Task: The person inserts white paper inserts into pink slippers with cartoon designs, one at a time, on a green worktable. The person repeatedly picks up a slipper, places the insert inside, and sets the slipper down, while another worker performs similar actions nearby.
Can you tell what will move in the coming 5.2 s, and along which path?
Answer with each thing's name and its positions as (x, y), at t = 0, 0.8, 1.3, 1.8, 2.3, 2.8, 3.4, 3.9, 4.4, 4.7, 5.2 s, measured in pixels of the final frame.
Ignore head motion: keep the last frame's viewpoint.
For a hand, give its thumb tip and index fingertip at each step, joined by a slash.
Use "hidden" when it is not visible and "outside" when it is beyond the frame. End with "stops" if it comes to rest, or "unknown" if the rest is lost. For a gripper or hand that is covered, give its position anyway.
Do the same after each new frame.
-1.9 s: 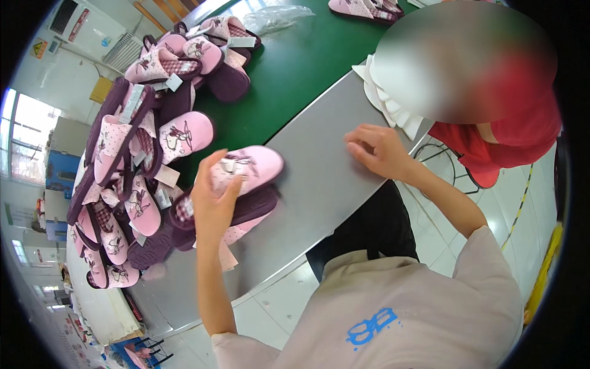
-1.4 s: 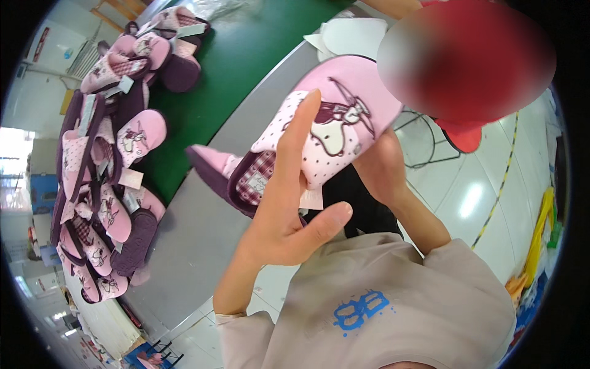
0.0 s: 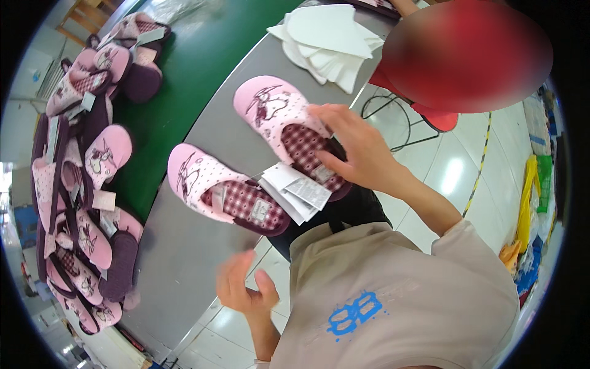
pink cartoon slipper: (290, 134) (276, 102) stops
pink cartoon slipper: (229, 191) (263, 160) (266, 155) (266, 155) (266, 155) (263, 155) (258, 154) (264, 154) (263, 154) (263, 152) (263, 158)
white paper insert: (324, 28) (319, 23) outside (338, 201) (289, 226) (326, 167) (270, 149) (267, 150) (264, 148) (263, 144) (259, 153)
left hand: (272, 261)/(257, 245) (333, 166)/(322, 159) (337, 186)/(320, 163) (286, 313)/(224, 157) (283, 250)/(194, 188) (220, 140)/(216, 122) (230, 145)/(231, 123) (234, 149)/(236, 122) (232, 143)/(239, 119) (234, 140)/(238, 120) (222, 137)/(231, 125)
right hand: (323, 144)/(310, 112) (336, 54)/(333, 33) (366, 13)/(359, 6) (356, 148)/(343, 154) (370, 195)/(350, 186) (337, 188)/(340, 167) (273, 170)/(272, 154) (274, 161)/(278, 153) (267, 153)/(270, 148) (265, 150)/(267, 143) (277, 185)/(273, 169)

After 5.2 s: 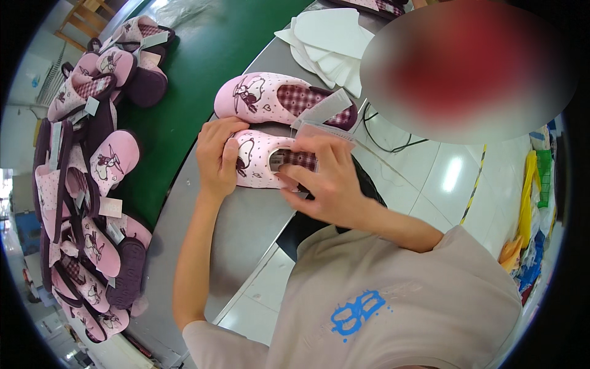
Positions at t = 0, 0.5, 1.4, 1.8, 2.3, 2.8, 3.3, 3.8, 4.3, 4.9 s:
pink cartoon slipper: (275, 161) (289, 163) (298, 162) (309, 162) (310, 157) (294, 183) stops
white paper insert: (272, 157) (284, 166) (304, 183) hidden hidden hidden hidden hidden hidden hidden
left hand: (235, 140)/(242, 129) (225, 138)/(232, 125) (224, 191)/(222, 174) (248, 205)/(235, 182) (209, 125)/(215, 144) (207, 127)/(207, 138) (257, 180)/(273, 151) (270, 169)/(272, 156) (272, 159)/(271, 156) (279, 162)/(275, 154)
right hand: (290, 188)/(287, 172) (265, 190)/(269, 179) (285, 219)/(276, 195) (269, 225)/(255, 216) (290, 200)/(283, 188) (336, 57)/(340, 38) (345, 49)/(345, 42) (341, 61)/(344, 45) (341, 47)/(343, 40) (336, 33)/(353, 32)

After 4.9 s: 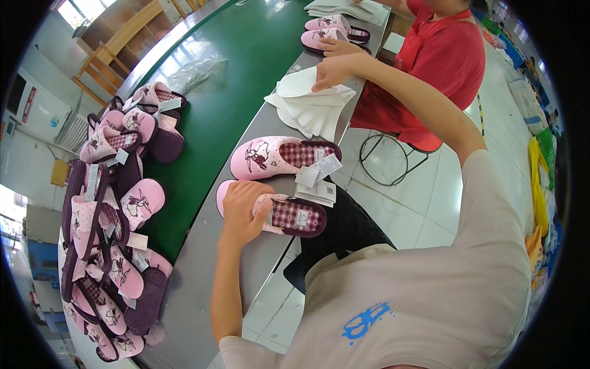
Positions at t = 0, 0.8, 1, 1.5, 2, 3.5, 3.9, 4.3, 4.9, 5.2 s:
white paper insert: (304, 83) (313, 207) (323, 209) (308, 221) (305, 200) (316, 233) (307, 219) (332, 158) (289, 152) (282, 152)
white paper insert: hidden hidden hidden hidden (309, 217) (313, 97) stops
left hand: (271, 198)/(270, 194) (298, 228)/(265, 185) (302, 218)/(278, 179) (287, 218)/(281, 184) (272, 218)/(262, 201) (279, 238)/(273, 221) (294, 235)/(246, 197) (273, 196)/(242, 150) (271, 182)/(263, 139) (270, 178)/(261, 139)
right hand: (313, 89)/(328, 84) (368, 153)/(362, 149) (374, 170)/(363, 167) (348, 195)/(336, 201) (336, 205)/(348, 171) (340, 249)/(318, 218) (348, 217)/(333, 206) (353, 172)/(342, 156) (291, 168)/(297, 155) (288, 167)/(296, 156)

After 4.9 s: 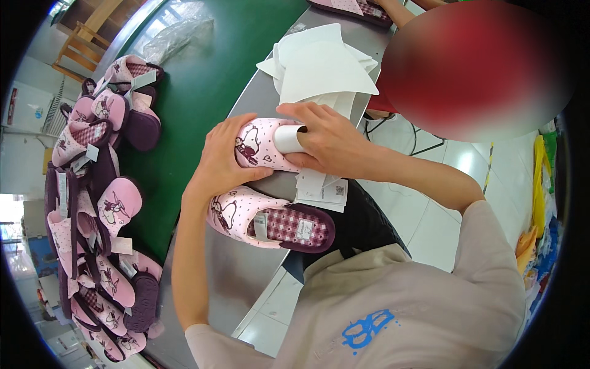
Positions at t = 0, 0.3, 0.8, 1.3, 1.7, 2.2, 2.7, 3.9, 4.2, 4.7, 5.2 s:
pink cartoon slipper: (286, 145) (282, 145) (283, 147) (304, 149) (299, 145) (301, 141) (299, 141) (290, 136) (282, 142) stops
white paper insert: (289, 138) (280, 138) (280, 143) (335, 149) (322, 147) (319, 143) (303, 137) (302, 138) (297, 137) (297, 140) hidden
left hand: (266, 173)/(255, 118) (264, 171)/(253, 119) (265, 170)/(253, 120) (269, 173)/(259, 123) (274, 171)/(273, 116) (275, 168)/(271, 114) (273, 169)/(270, 112) (237, 133)/(226, 102) (225, 137)/(224, 136) (245, 149)/(231, 145) (233, 145)/(230, 144)
right hand: (291, 158)/(300, 140) (288, 156)/(298, 141) (282, 157)/(282, 147) (320, 166)/(312, 150) (321, 161)/(308, 142) (324, 159)/(330, 136) (305, 155)/(305, 137) (292, 177)/(288, 165) (266, 181)/(253, 163) (256, 187)/(244, 176) (262, 136)/(253, 154)

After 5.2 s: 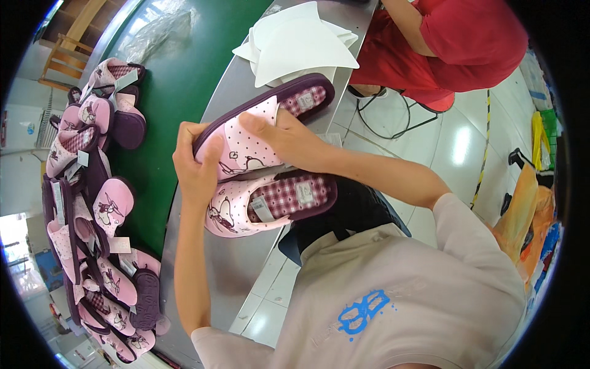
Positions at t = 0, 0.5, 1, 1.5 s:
left hand: (213, 133)/(212, 133) (217, 147)/(216, 129) (216, 144)/(214, 133) (177, 148)/(169, 129)
right hand: (239, 121)/(235, 140) (218, 143)/(218, 153) (247, 174)/(239, 160) (250, 168)/(258, 151)

